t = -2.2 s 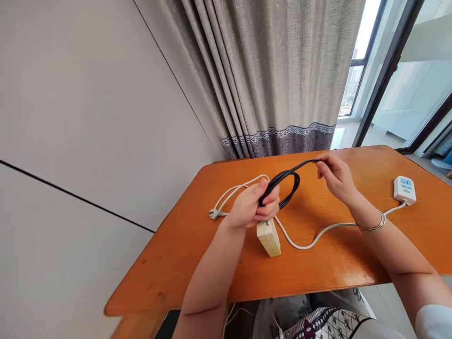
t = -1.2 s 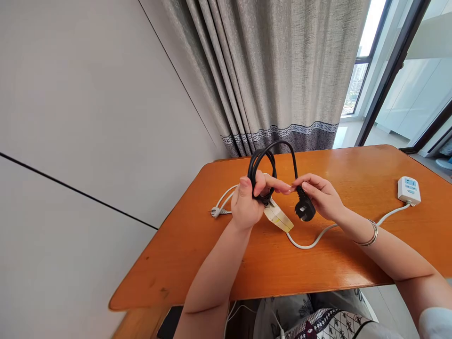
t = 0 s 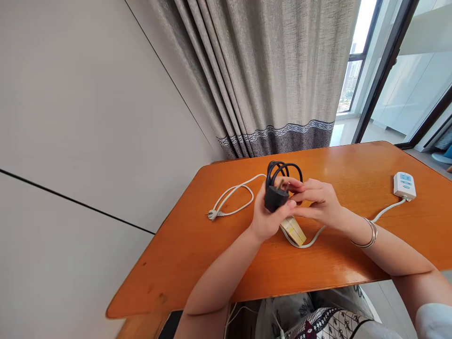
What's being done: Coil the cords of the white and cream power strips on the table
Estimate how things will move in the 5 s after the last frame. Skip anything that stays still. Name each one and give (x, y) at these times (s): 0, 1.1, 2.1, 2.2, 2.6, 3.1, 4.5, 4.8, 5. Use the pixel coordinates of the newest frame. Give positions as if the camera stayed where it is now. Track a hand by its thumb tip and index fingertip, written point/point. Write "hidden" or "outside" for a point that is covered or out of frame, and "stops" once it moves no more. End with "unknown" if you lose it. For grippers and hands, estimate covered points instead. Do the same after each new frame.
cream power strip with black cord: (293, 230) (275, 231) (292, 179) (294, 180) (293, 181) (295, 172) (360, 156) stops
white power strip with white cord: (404, 185) (404, 185) (404, 185) (404, 185) (404, 185) (404, 185) (404, 185) (394, 187) (351, 188)
left hand: (294, 199)/(285, 193) (258, 175)/(247, 188) (274, 180)/(279, 181) (277, 179)/(286, 178) (273, 179)/(287, 173) (270, 167)/(277, 167) (296, 197)/(295, 191) (296, 197)/(296, 191) (298, 199)/(299, 195)
right hand: (289, 207)/(292, 206) (300, 175)/(279, 181) (309, 172)/(301, 162) (304, 174)/(291, 168) (299, 176)/(290, 174) (304, 165)/(302, 165) (380, 159)/(383, 158) (388, 189)/(401, 182) (361, 189)/(364, 182)

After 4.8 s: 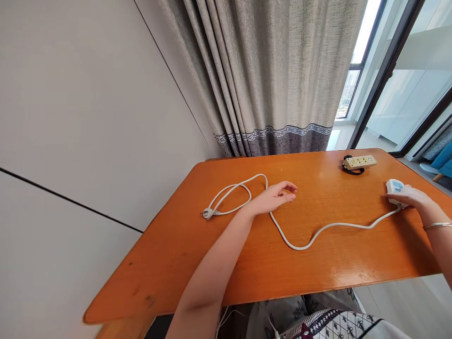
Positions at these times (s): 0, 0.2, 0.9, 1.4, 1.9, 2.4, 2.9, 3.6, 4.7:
white power strip with white cord: (397, 191) (363, 189) (285, 187) (289, 223) (268, 193) hidden hidden (270, 237) (268, 223)
left hand: (298, 198)/(297, 193) (300, 201)/(300, 196) (291, 187)/(287, 177) (288, 191)/(292, 195) (227, 149)/(240, 161) (289, 186)/(292, 182) (281, 178)/(278, 177) (306, 218)/(302, 223) (229, 156)/(235, 181)
right hand: (383, 195)/(395, 189) (359, 193)/(361, 187) (294, 191)/(287, 165) (309, 170)/(305, 175) (304, 175)/(296, 166) (292, 203)/(286, 190) (292, 219)/(283, 205) (309, 180)/(301, 177) (291, 193)/(287, 192)

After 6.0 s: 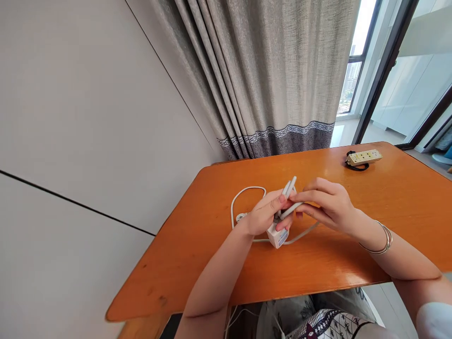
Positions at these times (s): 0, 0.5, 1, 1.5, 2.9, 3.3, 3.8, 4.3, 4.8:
white power strip with white cord: (278, 234) (280, 237) (284, 224) (285, 224) (282, 229) (279, 214) (260, 191) (269, 210) (279, 232)
left hand: (290, 196)/(292, 215) (290, 182)/(291, 200) (275, 170)/(278, 185) (279, 176)/(283, 190) (268, 176)/(274, 185) (246, 164)/(253, 176) (219, 167)/(230, 173) (264, 172)/(263, 174) (282, 191)/(289, 201)
right hand: (298, 210)/(288, 202) (293, 187)/(294, 189) (302, 178)/(290, 172) (301, 172)/(296, 182) (300, 175)/(290, 186) (288, 184)/(286, 193) (274, 225)/(267, 203) (291, 230)/(282, 227) (304, 169)/(296, 171)

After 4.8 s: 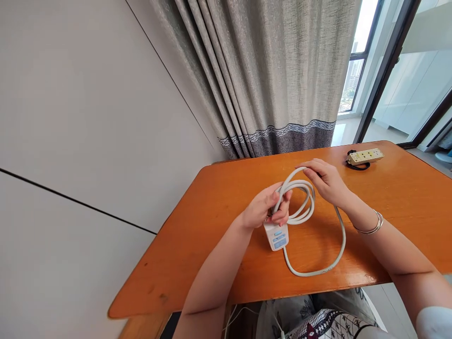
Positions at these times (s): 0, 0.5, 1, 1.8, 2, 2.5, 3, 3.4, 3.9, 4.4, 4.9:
white power strip with white cord: (277, 233) (260, 199) (266, 208) (278, 226) (274, 209) (271, 203) (271, 200) (272, 200) (278, 199) (305, 189) (295, 181)
left hand: (279, 191)/(287, 202) (214, 156)/(230, 168) (250, 171)/(240, 173) (248, 182)/(260, 194) (231, 165)/(247, 178) (260, 192)/(261, 186) (214, 183)/(237, 185) (198, 160)/(222, 169) (218, 155)/(239, 168) (276, 170)/(288, 183) (271, 166)/(286, 178)
right hand: (303, 169)/(294, 171) (286, 195)/(278, 189) (278, 249)/(269, 235) (297, 175)/(289, 176) (286, 195)/(279, 190) (279, 213)/(263, 200) (284, 207)/(272, 203) (276, 212)/(274, 200) (291, 208)/(279, 195) (314, 190)/(303, 163) (301, 169)/(297, 176)

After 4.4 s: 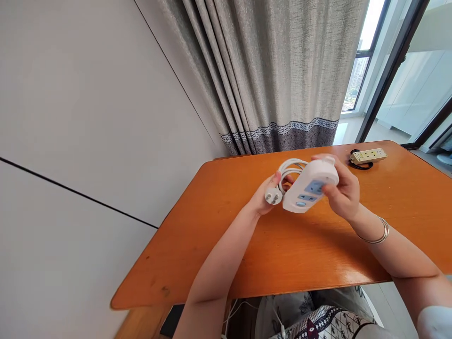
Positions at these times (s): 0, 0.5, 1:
white power strip with white cord: (309, 186) (298, 178) (301, 167)
left hand: (281, 166)/(291, 179) (274, 162)/(289, 175) (295, 178)/(282, 166)
right hand: (320, 186)/(308, 159) (305, 165)/(300, 173) (305, 160)/(303, 165)

